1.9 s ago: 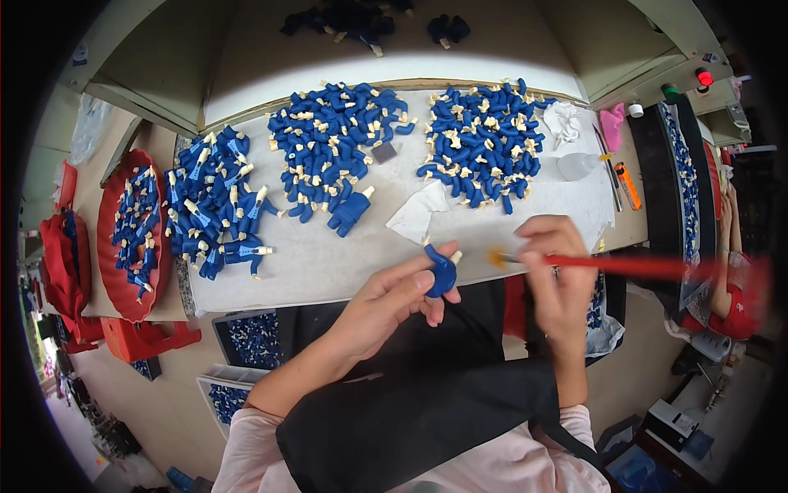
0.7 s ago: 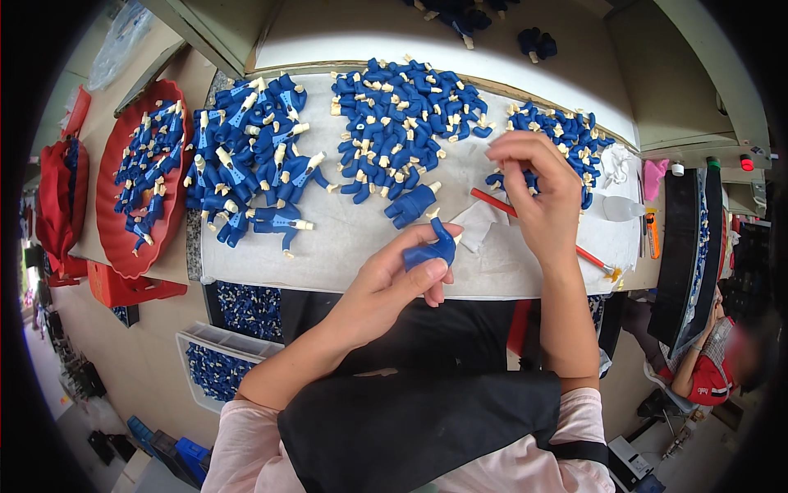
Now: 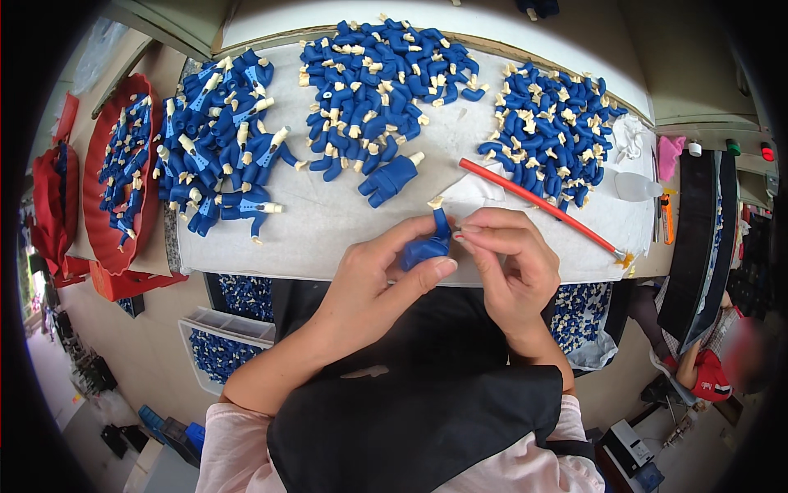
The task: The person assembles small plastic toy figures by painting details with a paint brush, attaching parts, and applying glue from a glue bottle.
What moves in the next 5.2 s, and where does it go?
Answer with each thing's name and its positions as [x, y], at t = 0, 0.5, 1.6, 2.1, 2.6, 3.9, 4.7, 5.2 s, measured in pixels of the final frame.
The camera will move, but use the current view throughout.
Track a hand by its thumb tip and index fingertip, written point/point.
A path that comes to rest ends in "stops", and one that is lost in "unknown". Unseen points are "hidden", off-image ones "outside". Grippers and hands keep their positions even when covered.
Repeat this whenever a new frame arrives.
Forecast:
blue toy figure: [426, 249] [430, 249] [427, 248] [430, 246] [428, 248] [431, 250] [402, 229] [433, 245]
small red and gray sanding pad: [457, 229] [448, 233] [459, 230] [459, 229] [451, 230] [453, 229] [474, 202] [482, 194]
thin metal scraping tool: [655, 214] [655, 214] [655, 214] [655, 214] [655, 214] [655, 214] [655, 214] [656, 178]
left hand: [447, 266]/[442, 229] [448, 265]/[440, 229] [449, 264]/[443, 230] [450, 264]/[444, 227] [449, 263]/[443, 228] [451, 267]/[442, 232] [400, 241]/[413, 212] [451, 264]/[459, 226]
right hand: [460, 242]/[467, 230] [466, 236]/[470, 227] [466, 235]/[479, 231] [465, 237]/[479, 234] [464, 238]/[479, 237] [470, 239]/[478, 233] [483, 229]/[491, 216] [656, 200]/[667, 188]

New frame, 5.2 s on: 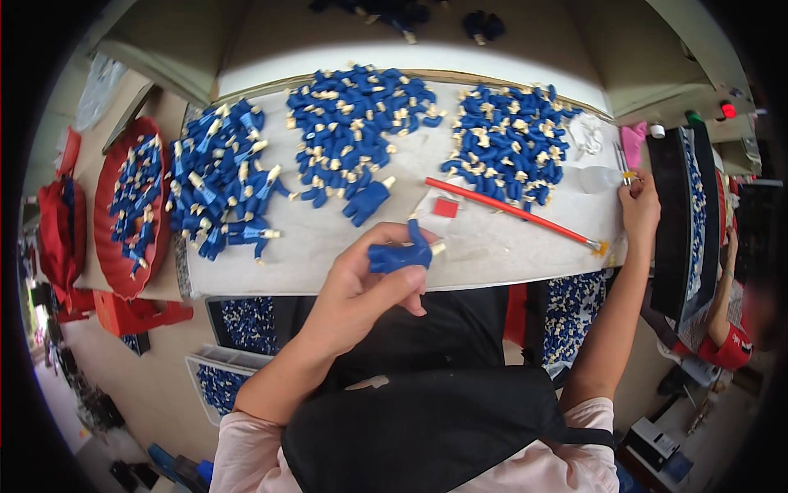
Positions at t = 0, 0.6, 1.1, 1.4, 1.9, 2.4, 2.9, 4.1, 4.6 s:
blue toy figure: [403, 255] [389, 263] [393, 269] stops
thin metal scraping tool: [623, 168] [446, 266] [412, 264] stops
left hand: [419, 268]/[424, 237] [414, 274]/[406, 255] [417, 278]/[402, 261] stops
right hand: [627, 189]/[635, 175] [483, 290]/[463, 262] [467, 290]/[436, 263] stops

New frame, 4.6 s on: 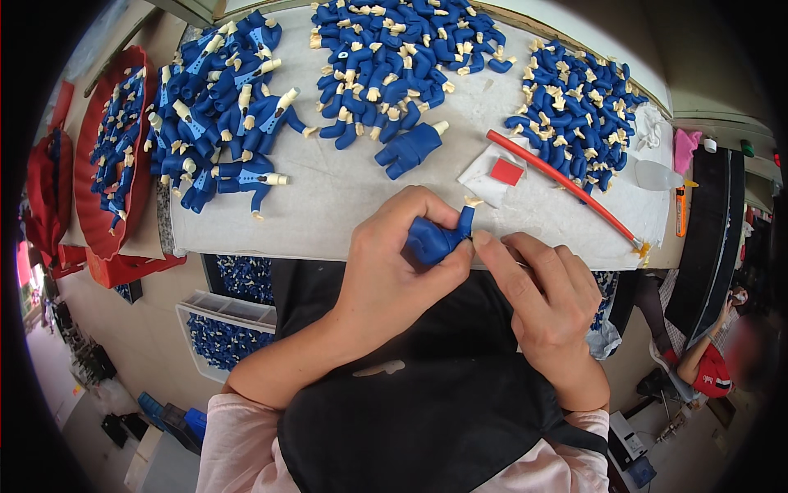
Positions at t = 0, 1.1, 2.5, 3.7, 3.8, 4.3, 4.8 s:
blue toy figure: [437, 239] [439, 236] [406, 233] [420, 226] [427, 226] [437, 234] [439, 239]
red paint brush: [573, 187] [573, 187] [573, 187] [548, 185] [555, 195] [665, 341] [599, 392]
thin metal scraping tool: [473, 238] [474, 232] [707, 232] [679, 216] stops
left hand: [462, 253]/[445, 231] [464, 253]/[448, 228] [441, 247]/[432, 216] [446, 243]/[434, 214] [448, 244]/[437, 213] [454, 257]/[452, 223] [454, 261]/[450, 224]
right hand: [520, 272]/[487, 241] [518, 266]/[493, 234] [686, 246]/[695, 230] [574, 220]/[589, 200] [582, 251]/[598, 234] [682, 354]/[648, 305] [578, 426]/[582, 343]

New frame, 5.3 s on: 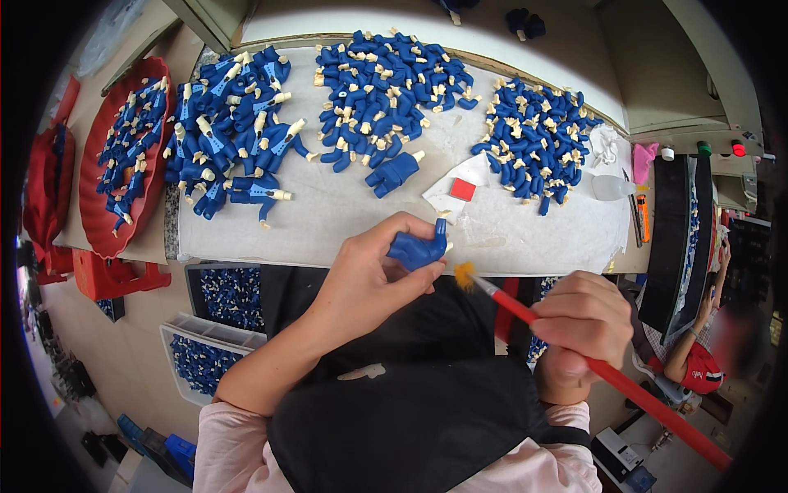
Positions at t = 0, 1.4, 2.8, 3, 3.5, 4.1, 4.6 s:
blue toy figure: [419, 250] [411, 238] [407, 230] [406, 230] [409, 236] [419, 234] [422, 240]
red paint brush: [589, 360] [499, 353] [505, 184] stops
small red and gray sanding pad: [463, 190] [463, 190] [474, 191] [465, 211] [434, 226] [492, 204] hidden
left hand: [432, 269]/[431, 239] [440, 254]/[431, 225] [428, 249]/[421, 218] [427, 249]/[419, 219] [429, 250]/[421, 221] [437, 256]/[434, 221] [431, 253]/[427, 217]
right hand: [559, 396]/[556, 326] [469, 375]/[486, 353] [485, 208]/[487, 195] [476, 225]/[481, 216] [451, 243]/[465, 246] [502, 228]/[505, 218] [459, 235]/[465, 198]

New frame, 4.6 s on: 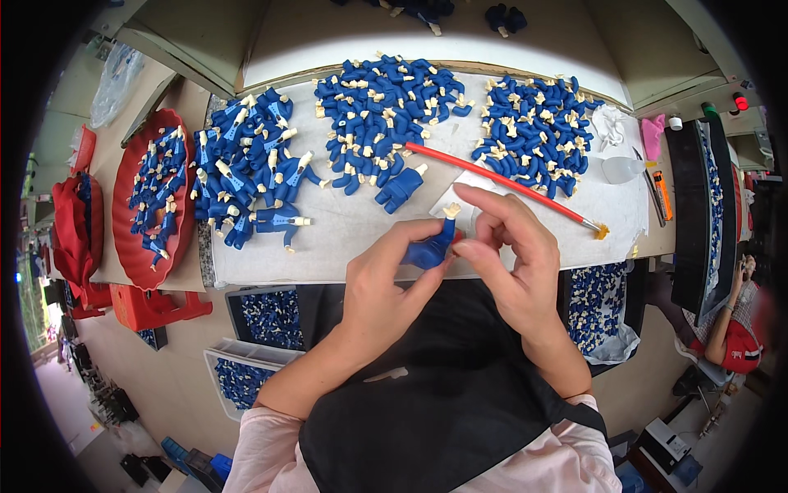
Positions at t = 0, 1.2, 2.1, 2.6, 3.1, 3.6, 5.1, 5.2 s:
blue toy figure: [431, 249] [437, 297] [451, 275] [447, 258] [441, 260] [430, 256] [439, 251] [443, 259]
red paint brush: [511, 185] [511, 185] [511, 185] [511, 185] [511, 185] [511, 181] [560, 378] [589, 356]
left hand: [443, 261]/[434, 227] [442, 327]/[457, 265] [445, 263]/[465, 229] [446, 269]/[454, 227] [447, 277]/[448, 228] [425, 268]/[432, 218] [438, 275]/[434, 219] [437, 277]/[437, 221]
right hand: [465, 240]/[464, 204] [466, 316]/[465, 301] [480, 287]/[476, 266] [475, 263]/[475, 239] [479, 255]/[469, 236] [582, 226]/[583, 204] [475, 311]/[479, 297] [490, 319]/[498, 303]

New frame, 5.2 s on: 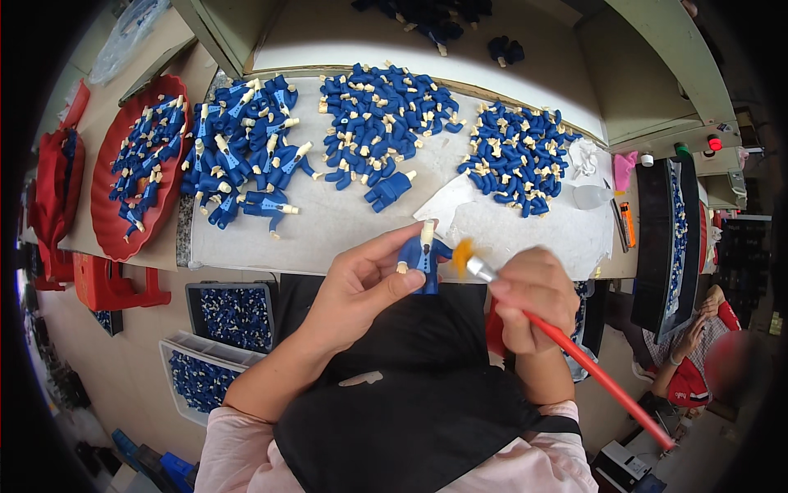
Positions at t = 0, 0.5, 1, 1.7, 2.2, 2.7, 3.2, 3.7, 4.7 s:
blue toy figure: [425, 258] [436, 277] [436, 273] [442, 273] [440, 267] [403, 247] [384, 248] [377, 249] [403, 232]
red paint brush: [564, 344] [608, 262] [609, 245] [619, 255] [611, 249] [522, 152] [497, 209] [490, 201] [490, 201]
left hand: [418, 273]/[421, 222] [432, 281]/[448, 248] [438, 277]/[450, 247] [438, 274]/[453, 243] [433, 271]/[450, 241] [396, 252]/[410, 219] [384, 263]/[379, 221] [356, 250]/[375, 229] [404, 251]/[401, 209]
right hand: [469, 313]/[478, 297] [510, 263]/[506, 257] [503, 265]/[504, 264] [504, 263]/[502, 263] [497, 259]/[496, 256] [538, 226]/[538, 232] [541, 253]/[543, 236] [403, 276]/[393, 259] [428, 240]/[431, 222]

